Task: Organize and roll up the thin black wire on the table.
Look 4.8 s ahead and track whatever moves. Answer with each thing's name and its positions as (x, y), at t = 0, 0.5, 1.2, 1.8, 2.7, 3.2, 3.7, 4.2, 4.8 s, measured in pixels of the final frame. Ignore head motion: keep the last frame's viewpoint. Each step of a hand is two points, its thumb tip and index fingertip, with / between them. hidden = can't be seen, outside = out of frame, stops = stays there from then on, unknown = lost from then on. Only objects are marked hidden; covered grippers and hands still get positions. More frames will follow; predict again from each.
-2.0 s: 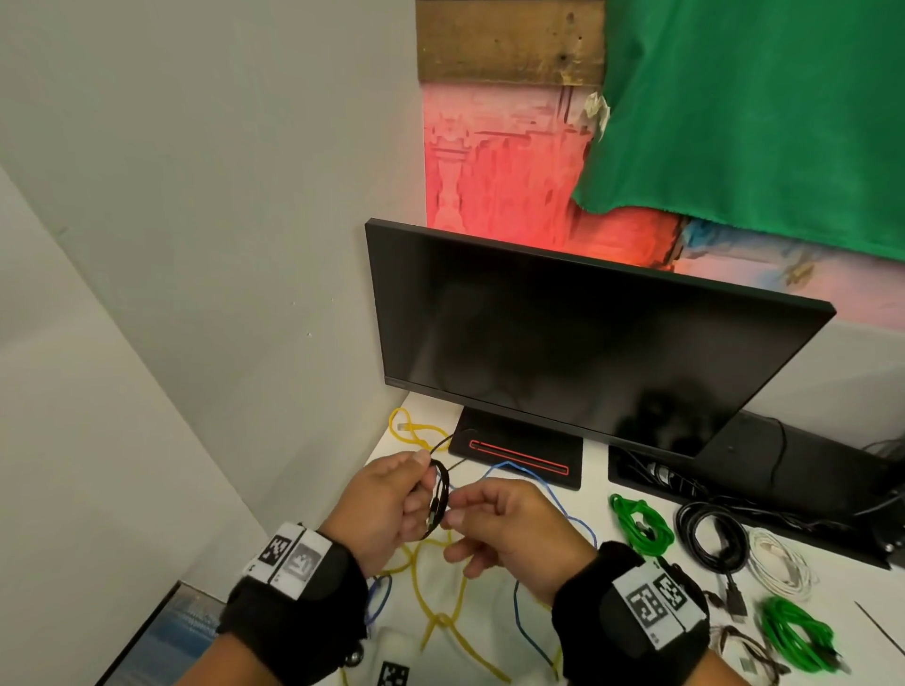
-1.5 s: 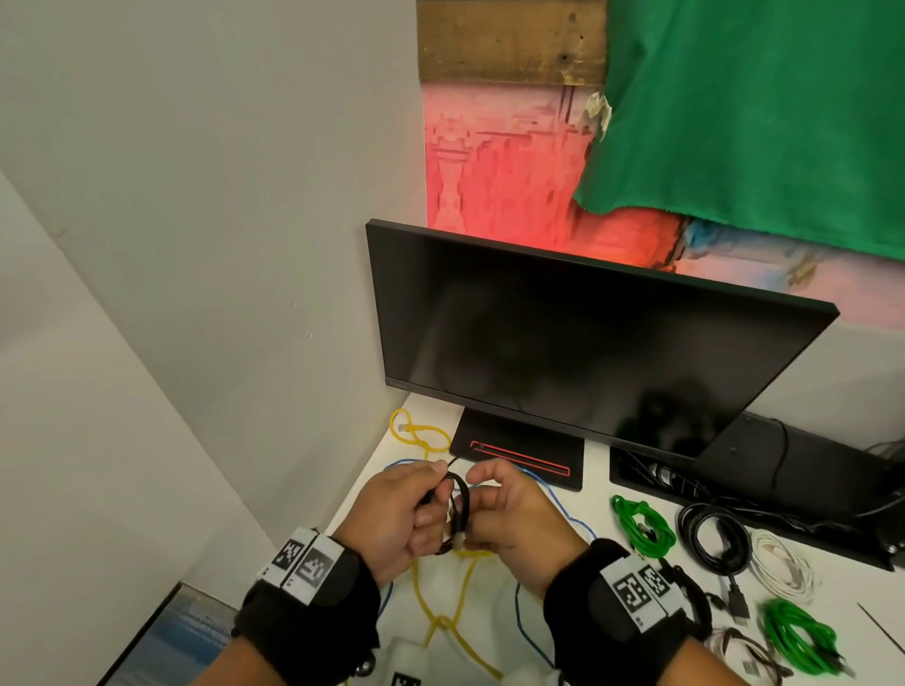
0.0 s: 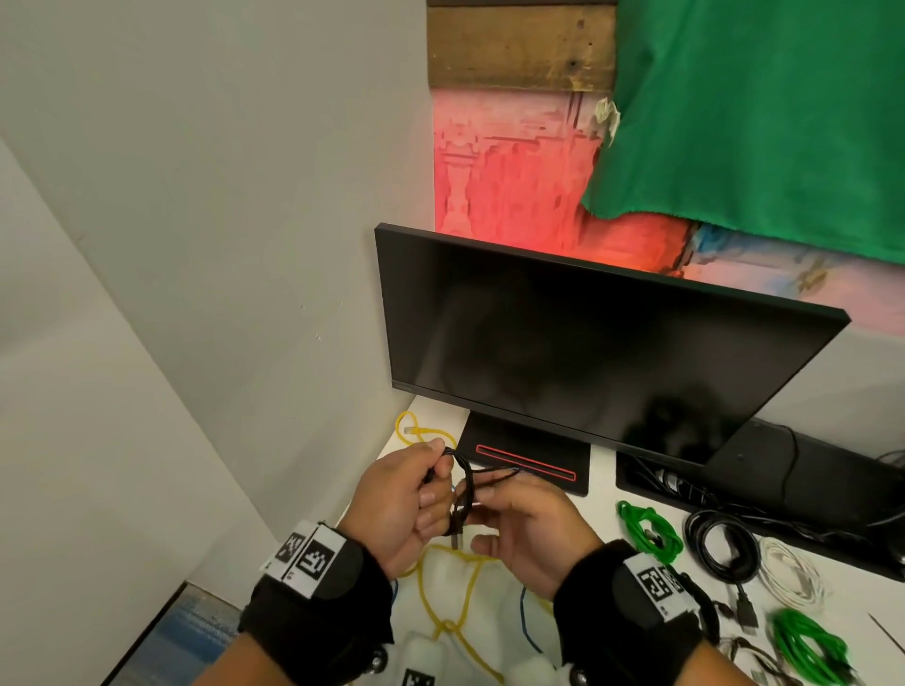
thin black wire: (458, 491) (408, 452) (457, 467) (478, 467) (484, 487) (498, 516) (496, 504) (500, 496) (510, 498)
left hand: (438, 442)/(442, 475) (383, 410)/(388, 436) (425, 459)/(445, 476) (453, 476)/(472, 483) (459, 494)/(455, 474) (500, 484)/(506, 497) (485, 467)/(479, 486) (482, 483)/(481, 490) (493, 483)/(491, 491)
right hand: (472, 499)/(455, 487) (464, 570)/(457, 566) (540, 461)/(531, 455) (508, 470)/(489, 461) (578, 470)/(568, 475) (549, 469)/(532, 469) (512, 508)/(491, 498) (519, 466)/(499, 485) (537, 464)/(522, 486)

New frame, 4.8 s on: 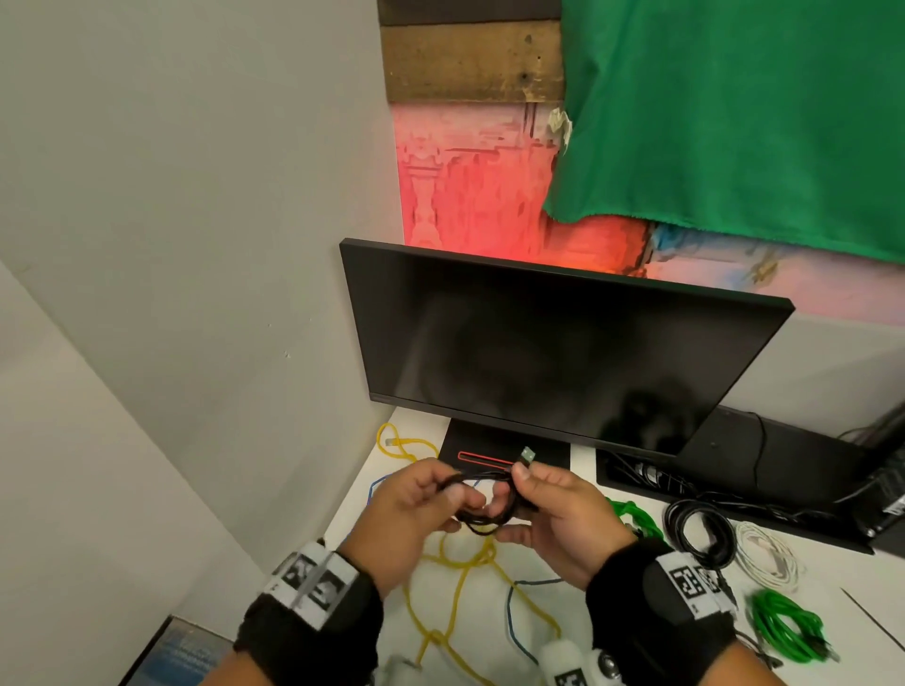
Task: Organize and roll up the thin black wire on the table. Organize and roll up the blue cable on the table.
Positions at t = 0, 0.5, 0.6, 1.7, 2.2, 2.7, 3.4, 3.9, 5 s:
thin black wire: (482, 502) (499, 530) (506, 537) outside outside stops
blue cable: (509, 601) (509, 601) (509, 601) (509, 601) (509, 601) (486, 492) (408, 497) (406, 527) (449, 515)
yellow cable: (455, 573) (455, 573) (455, 573) (455, 573) (455, 573) (427, 608) (451, 605) stops
left hand: (467, 489)/(466, 496) (469, 493)/(478, 519) (476, 498)/(486, 524) outside/(485, 650) (395, 617)/(382, 577) (433, 602)/(425, 621) (411, 571)/(415, 574) (445, 580)/(451, 574) (375, 484)/(414, 522)
right hand: (509, 467)/(495, 489) (516, 485)/(508, 517) (520, 491)/(513, 523) outside/(691, 669) outside (453, 574)/(471, 611) (439, 547)/(418, 487) (437, 542)/(413, 518) (518, 534)/(489, 512)

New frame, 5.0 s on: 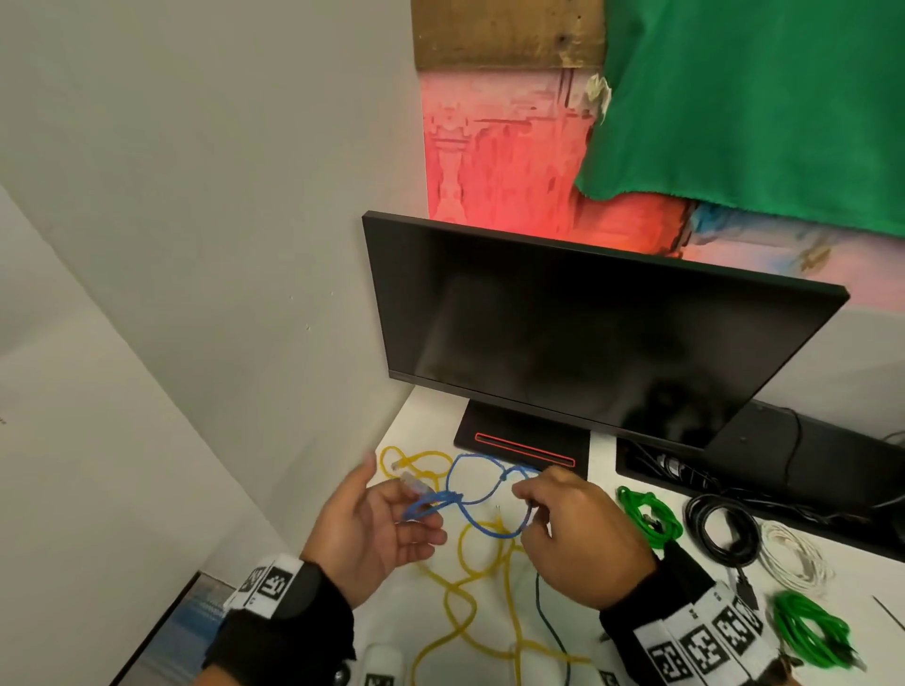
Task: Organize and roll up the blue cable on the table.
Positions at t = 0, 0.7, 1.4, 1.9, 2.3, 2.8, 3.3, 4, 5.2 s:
blue cable: (464, 495) (469, 540) (452, 525) (466, 495) (478, 520) (516, 518) (521, 550) (507, 618) (474, 508)
yellow cable: (470, 573) (470, 573) (470, 573) (470, 573) (470, 573) (503, 585) (452, 541) (439, 539) (439, 539)
left hand: (391, 460)/(429, 499) (453, 506)/(460, 510) (434, 488)/(424, 496) (373, 446)/(378, 427) (450, 472)/(441, 436) (535, 662)/(536, 624) (421, 579)/(424, 569) (531, 517)/(501, 562) (471, 490)/(470, 499)
right hand: (533, 518)/(504, 494) (452, 576)/(453, 488) (469, 537)/(468, 530) (504, 544)/(515, 544) (527, 487)/(530, 465) (600, 651)/(600, 620) (614, 641)/(631, 655) (524, 560)/(525, 508) (471, 511)/(481, 499)

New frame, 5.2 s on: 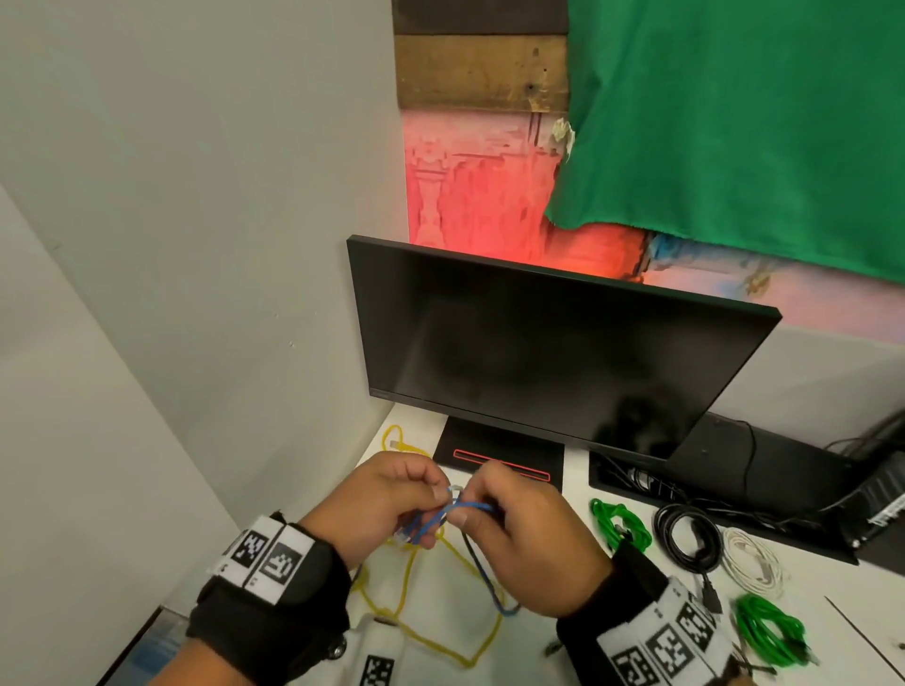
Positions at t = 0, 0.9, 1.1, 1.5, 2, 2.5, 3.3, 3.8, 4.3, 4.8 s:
blue cable: (452, 512) (482, 513) (476, 510) (459, 526) (391, 447) (410, 447) (418, 480) (416, 447) (479, 483) (430, 464)
left hand: (450, 496)/(449, 505) (475, 514)/(464, 511) (460, 508)/(449, 490) (463, 493)/(460, 508) (373, 411)/(393, 424) (403, 422)/(429, 430) (422, 450)/(408, 499) (408, 424)/(437, 422) (459, 476)/(466, 518) (405, 423)/(430, 447)
right hand: (450, 515)/(460, 504) (485, 471)/(499, 497) (486, 473)/(495, 506) (469, 482)/(481, 520) (513, 471)/(515, 486) (444, 540)/(468, 549) (521, 486)/(532, 494) (452, 532)/(486, 539) (463, 489)/(483, 479) (521, 442)/(539, 461)

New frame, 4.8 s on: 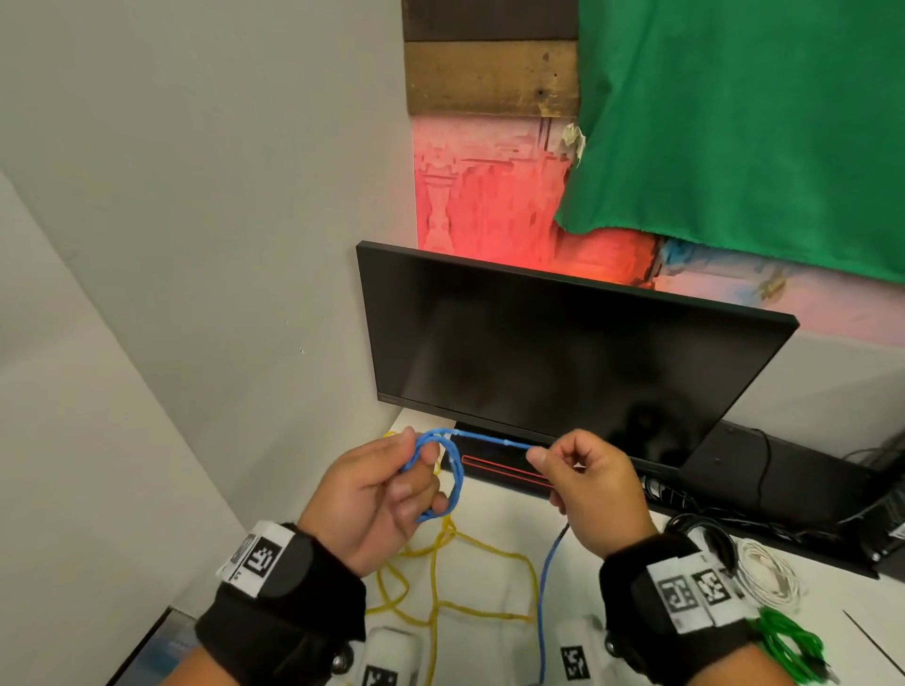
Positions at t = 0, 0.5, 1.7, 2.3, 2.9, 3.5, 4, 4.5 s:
blue cable: (438, 472) (449, 466) (447, 469) (472, 509) (425, 462) (475, 506) (450, 441) (453, 449)
left hand: (414, 431)/(439, 456) (449, 480)/(471, 471) (446, 478)/(463, 488) (463, 474)/(483, 499) (423, 461)/(449, 447) (473, 487)/(479, 508) (424, 403)/(436, 432) (461, 461)/(472, 448)
right hand: (530, 451)/(549, 471) (435, 567)/(435, 577) (446, 525)/(447, 533) (480, 450)/(473, 496) (427, 571)/(452, 586) (488, 460)/(469, 476) (473, 482)/(486, 493) (442, 536)/(455, 539)

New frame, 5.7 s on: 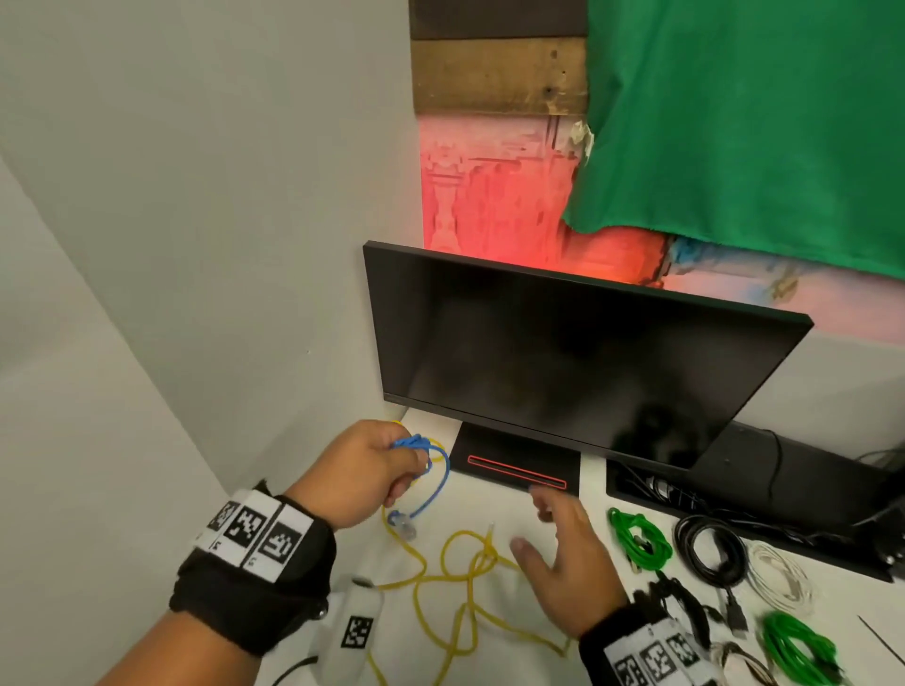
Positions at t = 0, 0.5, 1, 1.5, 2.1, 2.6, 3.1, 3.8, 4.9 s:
blue cable: (421, 464) (458, 497) (452, 494) (468, 512) (466, 517) (454, 500) (402, 447) (443, 476) (465, 493)
left hand: (424, 456)/(411, 478) (438, 460)/(456, 481) (447, 458)/(457, 480) (465, 475)/(473, 499) (463, 485)/(468, 511) (450, 474)/(459, 498) (393, 428)/(405, 443) (438, 429)/(442, 475) (452, 435)/(458, 479)
right hand: (512, 541)/(524, 493) (486, 522)/(462, 517) (496, 491)/(486, 507) (516, 458)/(506, 475) (480, 488)/(462, 499) (453, 530)/(455, 491) (484, 563)/(447, 501) (465, 532)/(457, 528) (504, 450)/(496, 468)

